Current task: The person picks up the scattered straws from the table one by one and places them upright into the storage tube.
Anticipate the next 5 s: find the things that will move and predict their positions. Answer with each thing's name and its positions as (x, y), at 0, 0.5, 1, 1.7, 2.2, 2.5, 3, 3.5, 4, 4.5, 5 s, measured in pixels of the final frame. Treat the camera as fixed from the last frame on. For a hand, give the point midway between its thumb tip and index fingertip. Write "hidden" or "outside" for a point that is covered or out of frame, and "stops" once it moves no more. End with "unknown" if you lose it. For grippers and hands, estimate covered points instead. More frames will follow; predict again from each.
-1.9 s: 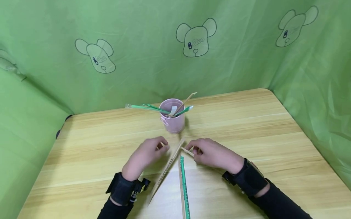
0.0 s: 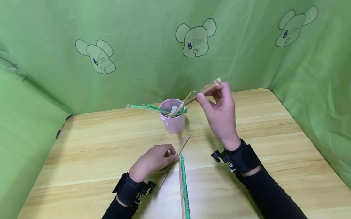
brown paper-wrapped straw: (199, 96) (183, 107) stops
brown paper-wrapped straw: (172, 164) (172, 164) (171, 165) (167, 165) (161, 142) (158, 128) (147, 102) (159, 105) (165, 115) stops
green wrapped straw: (185, 189) (185, 189) (185, 189) (185, 189) (185, 189) (185, 189) (185, 189) (185, 189) (185, 189) (188, 187) (191, 182)
left hand: (178, 157) (180, 159) (176, 159) (174, 158) (164, 142) (161, 130) (153, 106) (162, 105) (163, 113) (157, 118) (159, 124)
right hand: (203, 93) (187, 106) (189, 109) (193, 116) (191, 119) (191, 120) (192, 119) (191, 121) (183, 137) (180, 155) (182, 150)

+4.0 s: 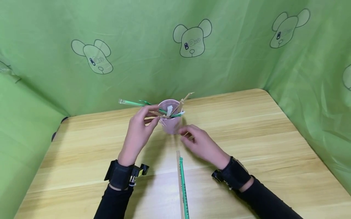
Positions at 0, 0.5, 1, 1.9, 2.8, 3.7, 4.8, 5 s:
green wrapped straw: (184, 190) (186, 187) (190, 182) (188, 176) (192, 166) (196, 143) (190, 97) (185, 100)
brown paper-wrapped straw: (180, 186) (180, 186) (180, 186) (180, 186) (180, 186) (184, 170) (161, 167) (158, 165)
left hand: (161, 113) (155, 118) (157, 124) (165, 130) (169, 137) (177, 149) (170, 145) (168, 143)
right hand: (181, 137) (178, 156) (181, 150) (180, 147) (182, 138) (191, 121) (196, 88) (189, 91)

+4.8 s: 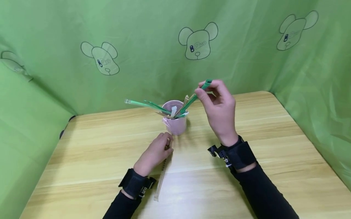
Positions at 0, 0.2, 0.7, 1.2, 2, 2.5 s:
green wrapped straw: (194, 99) (189, 101) (182, 110) stops
brown paper-wrapped straw: (164, 167) (161, 165) (160, 165) (158, 167) (154, 155) (141, 132)
left hand: (174, 145) (172, 144) (168, 149) (167, 148) (164, 139) (151, 114)
right hand: (200, 90) (193, 93) (183, 106) (189, 110) (192, 112) (190, 114)

